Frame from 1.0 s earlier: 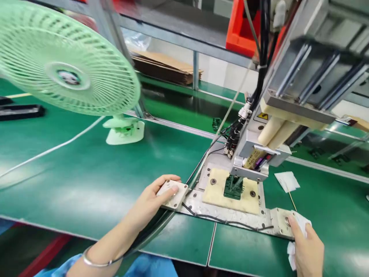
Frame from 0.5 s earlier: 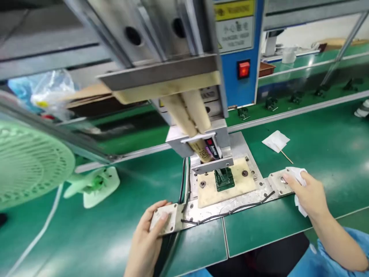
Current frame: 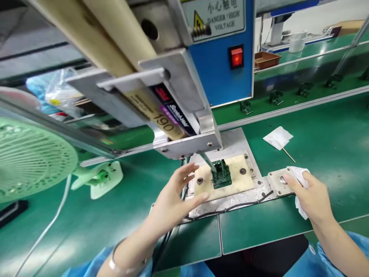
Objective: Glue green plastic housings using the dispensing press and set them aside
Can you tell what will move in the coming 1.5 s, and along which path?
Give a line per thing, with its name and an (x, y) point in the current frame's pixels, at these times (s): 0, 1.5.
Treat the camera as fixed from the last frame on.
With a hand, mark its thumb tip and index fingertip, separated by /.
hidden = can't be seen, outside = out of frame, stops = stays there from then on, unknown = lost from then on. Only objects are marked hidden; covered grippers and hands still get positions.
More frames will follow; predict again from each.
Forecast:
green plastic housing: (221, 174) outside
crumpled white wipe: (299, 183) outside
left hand: (205, 193)/(193, 168) outside
right hand: (284, 175)/(304, 190) outside

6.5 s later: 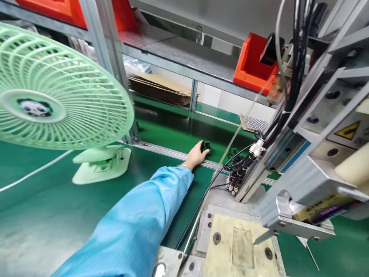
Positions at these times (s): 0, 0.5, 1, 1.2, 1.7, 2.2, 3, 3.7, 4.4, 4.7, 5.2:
left hand: (207, 147)/(203, 141) (202, 155)/(200, 150) (200, 185)/(197, 184) stops

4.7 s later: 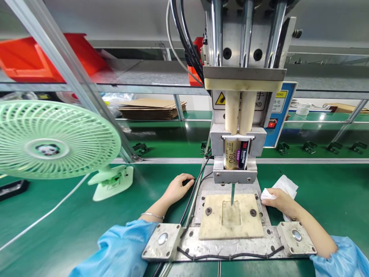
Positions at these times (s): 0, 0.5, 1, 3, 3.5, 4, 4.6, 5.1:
green plastic housing: (140, 148) (140, 148) (140, 148) (145, 148) (166, 158) (180, 179) (218, 233) (233, 207)
left hand: (194, 180)/(194, 181) (194, 180)/(194, 181) (195, 181)/(194, 181) (151, 148)/(140, 149) (172, 158)/(169, 162) (181, 184)/(180, 183) (218, 226)/(219, 214) (236, 216)/(231, 195)

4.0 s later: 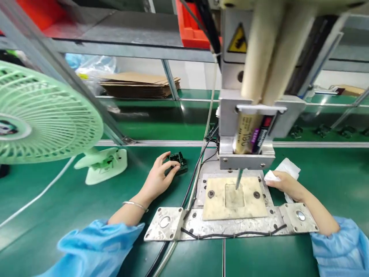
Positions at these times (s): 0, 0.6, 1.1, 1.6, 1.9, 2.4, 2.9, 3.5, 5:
green plastic housing: (178, 162) (221, 218) (236, 190) stops
crumpled white wipe: (272, 177) (273, 177) (272, 177) (319, 207) (313, 212) (278, 176) stops
left hand: (179, 167)/(179, 166) (223, 211)/(222, 198) (240, 199)/(234, 179) (187, 202)/(182, 187) (172, 208)/(173, 201) (191, 160)/(187, 161) (195, 164)/(191, 166) stops
right hand: (265, 181)/(269, 183) (267, 182)/(269, 183) (266, 183)/(269, 183) (302, 195)/(305, 199) (298, 208)/(302, 208) (273, 178)/(279, 180) (271, 181)/(278, 182) stops

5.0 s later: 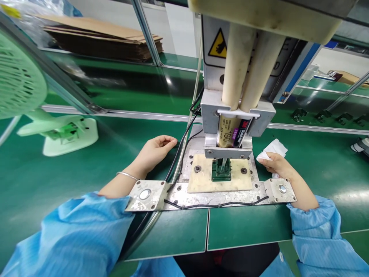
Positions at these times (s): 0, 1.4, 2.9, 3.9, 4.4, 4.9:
green plastic housing: (221, 169) (221, 169) (228, 266) (226, 258) (220, 254) (213, 240)
crumpled white wipe: (264, 156) (264, 157) hidden (235, 274) (272, 262) (290, 152)
left hand: (181, 140)/(177, 143) (178, 141)/(174, 137) outside/(221, 237) outside/(217, 242) outside/(206, 240) (212, 273)/(208, 221)

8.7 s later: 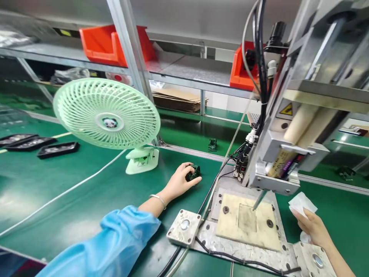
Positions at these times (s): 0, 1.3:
green plastic housing: (193, 172) (253, 220)
left hand: (197, 178)/(193, 176) (257, 222)/(248, 198)

